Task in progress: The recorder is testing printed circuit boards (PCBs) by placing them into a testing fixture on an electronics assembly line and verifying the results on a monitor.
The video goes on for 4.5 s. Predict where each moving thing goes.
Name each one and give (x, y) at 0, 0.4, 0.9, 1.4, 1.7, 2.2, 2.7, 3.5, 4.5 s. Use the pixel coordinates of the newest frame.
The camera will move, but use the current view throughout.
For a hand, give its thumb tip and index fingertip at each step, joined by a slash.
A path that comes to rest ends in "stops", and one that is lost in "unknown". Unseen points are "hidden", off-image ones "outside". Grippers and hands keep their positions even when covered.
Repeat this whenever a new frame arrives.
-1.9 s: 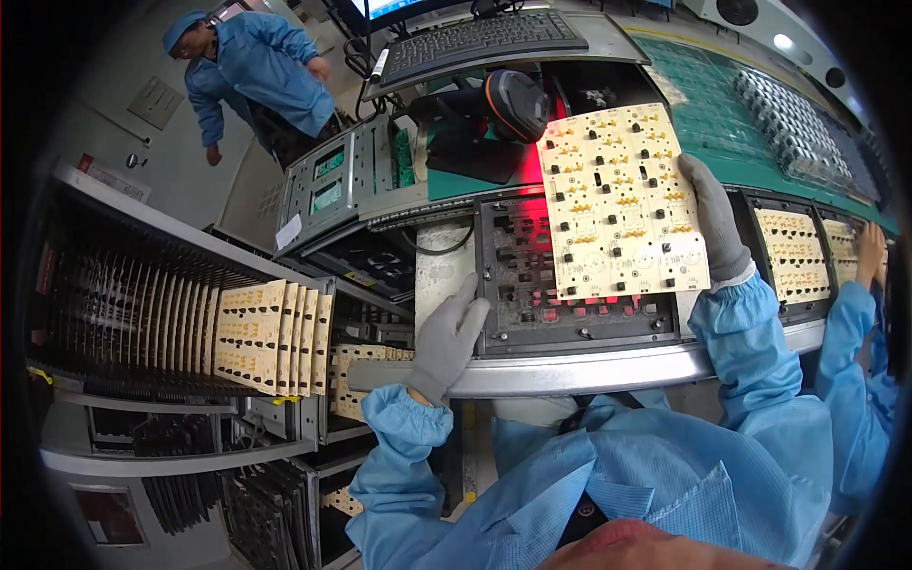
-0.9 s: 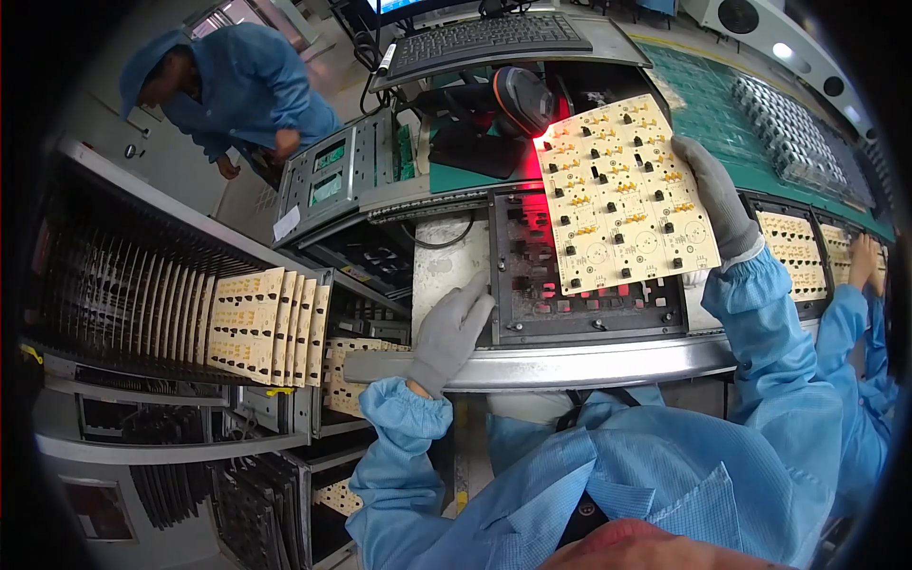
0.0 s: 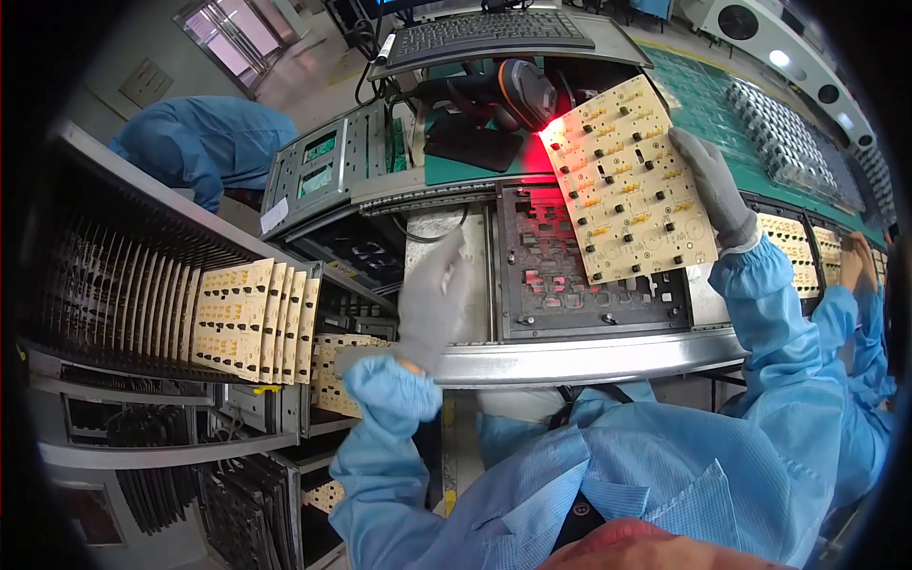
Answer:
cream printed circuit board: (627, 182) (624, 192) (618, 193) (604, 199) (609, 189) (624, 305) (604, 259) (612, 256) (617, 268)
black barcode scanner: (520, 93) (520, 93) (486, 91) (475, 90) (482, 88) stops
black perforated PCB fixture: (591, 264) (591, 264) (591, 264) (591, 264) (591, 264) (591, 264) (591, 264) (591, 264) (619, 270)
left hand: (472, 259)/(463, 231) (463, 134)/(432, 106) (446, 110)/(437, 87) (437, 117)/(411, 87) (455, 161)/(417, 124) (535, 279)/(581, 278) (555, 283)/(578, 275) (564, 329)/(569, 297) (559, 198)/(548, 192)
right hand: (675, 138)/(660, 138) (677, 148)/(659, 146) (674, 150)/(650, 149) (659, 136)/(635, 137) (658, 145)/(645, 144) (662, 212)/(644, 222) (643, 318)/(636, 274) (686, 266)/(683, 233) (659, 195)/(674, 200)

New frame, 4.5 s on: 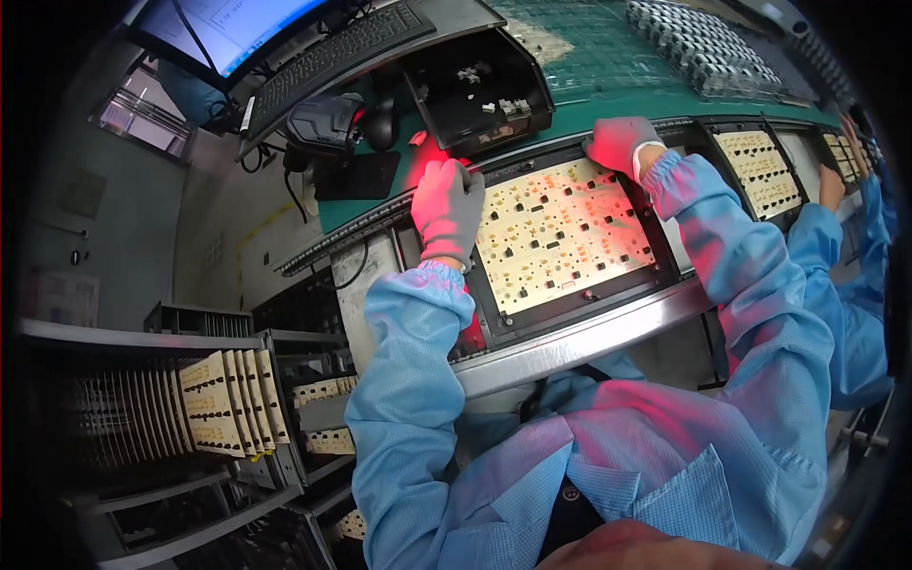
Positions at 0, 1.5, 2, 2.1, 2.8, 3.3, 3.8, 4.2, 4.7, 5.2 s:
black perforated PCB fixture: (561, 239) hidden hidden hidden hidden hidden hidden hidden (723, 178) (723, 178)
black perforated PCB fixture: hidden outside outside outside outside outside outside outside outside (472, 549)
stack of black fixtures: hidden outside outside outside outside outside outside (284, 552) (277, 560) (271, 566)
left hand: (477, 181)/(462, 179) outside outside outside outside outside outside outside outside (456, 556)/(430, 541)
right hand: (588, 141)/(608, 141) (372, 358)/(350, 342) (360, 365)/(342, 371) (362, 386)/(349, 392) outside outside outside (239, 561)/(233, 538) outside (475, 392)/(457, 305)

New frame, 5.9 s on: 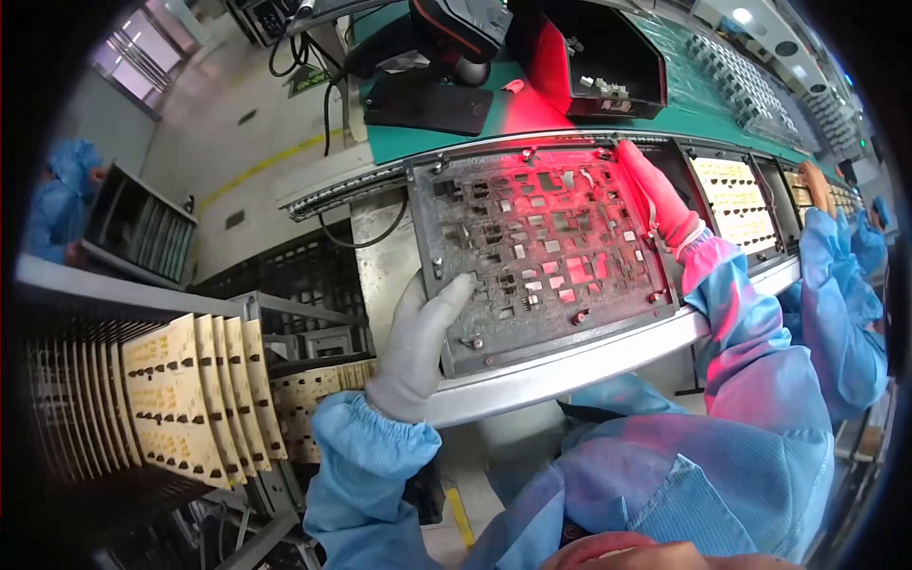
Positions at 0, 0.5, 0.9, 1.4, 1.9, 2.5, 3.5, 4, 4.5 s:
cream printed circuit board: (168, 398) (168, 398) (168, 398) (168, 398) hidden hidden hidden (505, 274) (553, 196)
black perforated PCB fixture: (539, 245) (559, 255) (564, 244) (553, 239) (606, 243) (599, 237) (609, 260) stops
left hand: (461, 286)/(471, 269) (456, 271)/(458, 257) (421, 252)/(399, 253) (394, 266)/(366, 253) (191, 357)/(172, 376) (175, 345)/(155, 339) (135, 300)/(152, 307) (531, 411)/(541, 403) (468, 255)/(452, 227)
right hand: (622, 150)/(595, 158) (611, 144)/(579, 150) (608, 181)/(581, 174) (600, 179)/(588, 156) (585, 177)/(585, 152) (585, 173)/(588, 150) (625, 256)/(633, 215) (690, 307)/(610, 286) (624, 209)/(583, 193)

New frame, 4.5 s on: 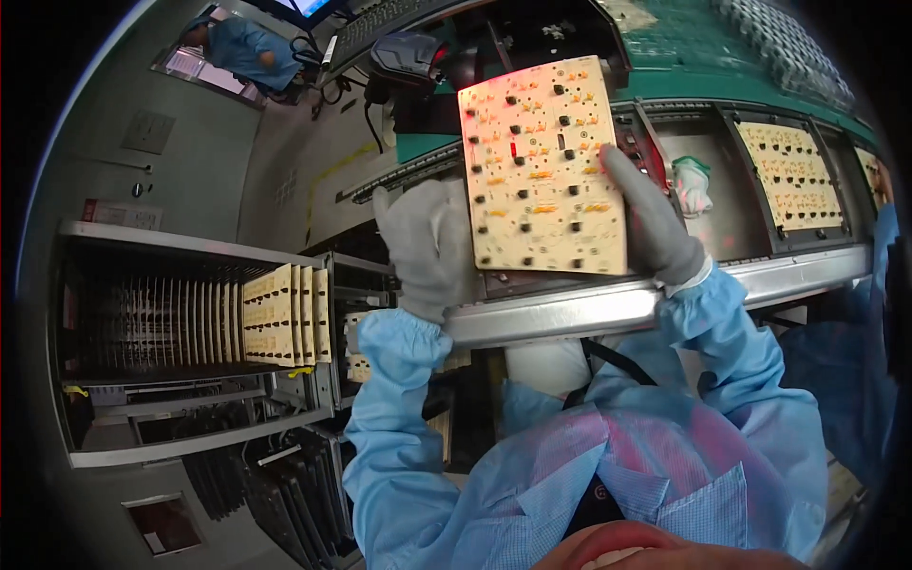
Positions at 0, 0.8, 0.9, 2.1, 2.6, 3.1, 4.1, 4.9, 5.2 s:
cream printed circuit board: (542, 167) (540, 135) (539, 137) (594, 211) (589, 197) (585, 195) (595, 203) stops
black perforated PCB fixture: (563, 207) (563, 207) (563, 207) (563, 207) (563, 207) (563, 207) (577, 194) (590, 211) (571, 215)
left hand: (462, 218)/(451, 199) (460, 208)/(453, 188) (460, 208)/(452, 188) (543, 264)/(561, 235) (564, 287)/(596, 269) (548, 248)/(539, 209) (526, 170)/(517, 149) (526, 144)/(516, 129) (547, 194)/(540, 178)
right hand: (609, 172)/(578, 161) (602, 105)/(572, 99) (602, 105)/(572, 98) (632, 282)/(616, 207) (650, 243)/(623, 197) (632, 244)/(621, 189) (650, 139)/(664, 132) (679, 237)/(701, 240) (648, 171)/(649, 155)

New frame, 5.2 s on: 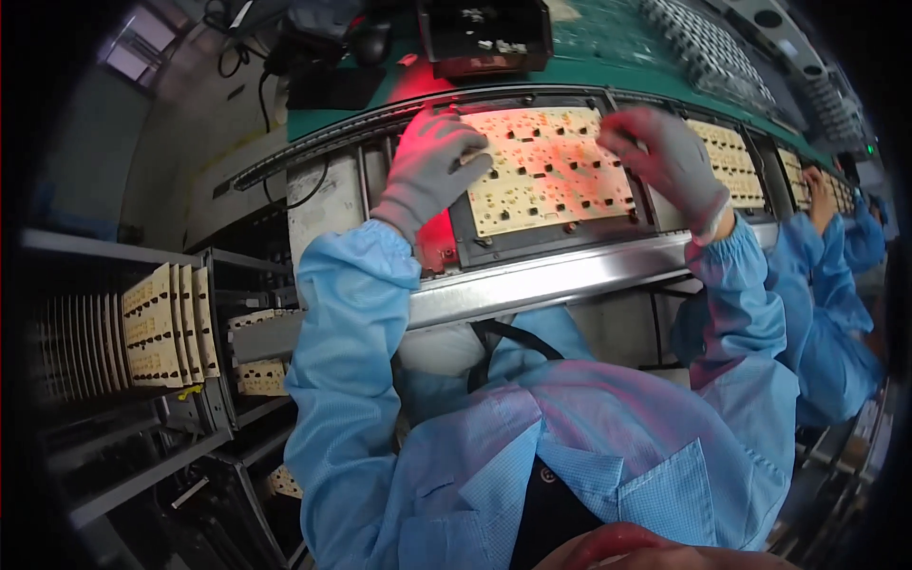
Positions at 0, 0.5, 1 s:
cream printed circuit board: (547, 168) (540, 173) (589, 161)
black perforated PCB fixture: (547, 174) (552, 163) (595, 166)
left hand: (486, 159)/(479, 142) (523, 117)/(508, 117) (517, 147)/(514, 143)
right hand: (609, 142)/(608, 127) (230, 224)/(217, 211) (472, 20)/(463, 2)

